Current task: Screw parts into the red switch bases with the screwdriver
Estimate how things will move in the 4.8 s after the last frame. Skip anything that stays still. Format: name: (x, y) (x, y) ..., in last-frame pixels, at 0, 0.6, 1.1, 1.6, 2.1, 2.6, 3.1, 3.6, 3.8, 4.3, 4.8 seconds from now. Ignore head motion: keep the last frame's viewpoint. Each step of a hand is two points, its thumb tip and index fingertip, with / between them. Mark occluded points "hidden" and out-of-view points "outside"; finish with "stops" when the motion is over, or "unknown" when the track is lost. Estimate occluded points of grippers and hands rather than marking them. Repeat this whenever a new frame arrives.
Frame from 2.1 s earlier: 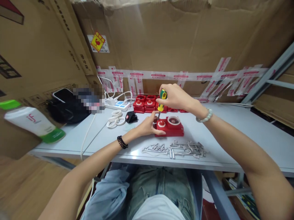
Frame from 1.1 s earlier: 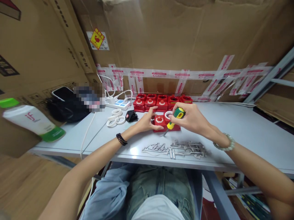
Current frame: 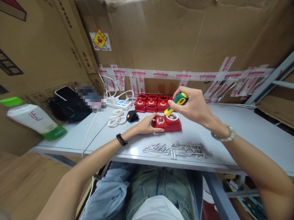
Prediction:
green and yellow screwdriver: (171, 108) (170, 109) (171, 112) (169, 113) (166, 112) (161, 108) (160, 106) stops
left hand: (164, 131)/(162, 117) (164, 131)/(162, 117) (164, 131)/(162, 117) (164, 131)/(161, 117) (164, 132)/(162, 117) (164, 132)/(161, 119) (169, 110)/(161, 106) (164, 110)/(159, 104) (166, 111)/(159, 100) (169, 113)/(158, 105) (166, 111)/(157, 104)
right hand: (170, 101)/(175, 102) (169, 103)/(174, 103) (170, 105)/(175, 106) (167, 106)/(173, 106) (163, 103)/(170, 104) (154, 98)/(157, 95) (157, 97)/(155, 93) (157, 99)/(154, 91) (155, 98)/(161, 97) (155, 98)/(161, 98) (157, 100)/(160, 95)

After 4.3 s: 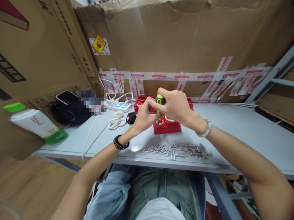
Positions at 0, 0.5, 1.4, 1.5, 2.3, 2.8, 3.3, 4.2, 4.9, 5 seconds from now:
green and yellow screwdriver: (159, 107) (159, 106) (161, 110) (162, 109) (189, 104) (199, 142) (199, 141) (220, 88) (198, 125) (197, 124)
red switch base with white ring: (167, 125) (167, 125) (168, 126) (168, 124) (166, 123) (163, 123) (163, 124) (158, 123) stops
metal pin with white string: hidden hidden hidden hidden hidden hidden hidden (191, 80) (183, 126) (183, 126)
left hand: (167, 114)/(156, 106) (164, 112)/(155, 106) (168, 125)/(165, 110) (167, 132)/(166, 114) (162, 133)/(163, 115) (158, 133)/(160, 116) (158, 133)/(160, 116) (156, 130)/(156, 115) (155, 129)/(156, 112) (160, 124)/(161, 114)
right hand: (153, 99)/(159, 99) (155, 101)/(158, 96) (154, 98)/(163, 98) (155, 95)/(166, 98) (186, 84)/(186, 86) (200, 145)/(196, 148) (202, 143)/(200, 147) (209, 92)/(210, 94) (200, 129)/(199, 130) (198, 128)/(196, 128)

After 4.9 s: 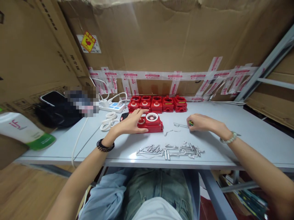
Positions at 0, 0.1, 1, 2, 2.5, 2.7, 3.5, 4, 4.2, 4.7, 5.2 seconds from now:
green and yellow screwdriver: (191, 123) (190, 123) (198, 113) (182, 118) (182, 119) (182, 119) (181, 118) (183, 118) (184, 118) (182, 119) (184, 120)
metal pin with white string: (177, 125) (177, 125) (177, 126) (172, 127) (171, 127) (171, 128) (172, 128) (172, 126) stops
left hand: (148, 129)/(150, 112) (153, 124)/(155, 114) (168, 118)/(167, 118) (169, 117)/(166, 119) (165, 118)/(164, 119) (163, 116)/(162, 118) (168, 121)/(167, 116) (167, 120)/(167, 120) (166, 119)/(166, 121) (167, 122)/(171, 116) (169, 120)/(168, 120)
right hand: (193, 128)/(192, 129) (191, 127)/(189, 127) (186, 100)/(190, 100) (171, 118)/(172, 120) (172, 120)/(174, 122) (172, 119)/(174, 122) (170, 118)/(171, 119) (170, 118)/(172, 120) (173, 118)/(175, 120) (170, 119)/(172, 121) (170, 117)/(173, 113)

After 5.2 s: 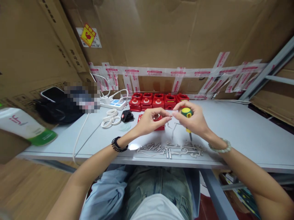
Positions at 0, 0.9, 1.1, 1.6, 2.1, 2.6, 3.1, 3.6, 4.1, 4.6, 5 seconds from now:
green and yellow screwdriver: (188, 119) (193, 103) (191, 103) (191, 103) (191, 103) (197, 100) (187, 109) (187, 109) (180, 115) stops
red switch base with white ring: (152, 123) (152, 123) (152, 123) (152, 123) (152, 123) (150, 122) (151, 116) (152, 116) (149, 121) stops
left hand: (172, 118)/(171, 118) (162, 107)/(160, 108) (162, 106)/(160, 109) (162, 106)/(160, 109) (162, 106)/(159, 107) (160, 121)/(159, 101) (156, 122)/(154, 109) (157, 122)/(154, 109) (156, 126)/(156, 113) (160, 126)/(164, 119) (161, 126)/(163, 125)
right hand: (173, 115)/(176, 111) (200, 92)/(208, 95) (198, 93)/(207, 96) (199, 94)/(208, 96) (200, 93)/(208, 96) (202, 91)/(210, 94) (189, 103)/(193, 103) (189, 102)/(194, 102) (183, 111)/(187, 110) (183, 111)/(188, 116) (182, 106)/(187, 114)

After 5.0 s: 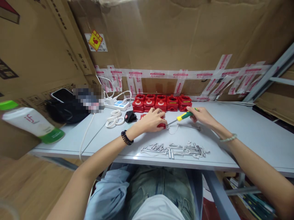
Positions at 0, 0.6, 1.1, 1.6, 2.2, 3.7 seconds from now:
right hand: (184, 107)/(189, 115) (186, 117)/(185, 117) (186, 116)/(187, 117) (186, 119)/(188, 121) (186, 117)/(189, 120) (184, 116)/(190, 120)

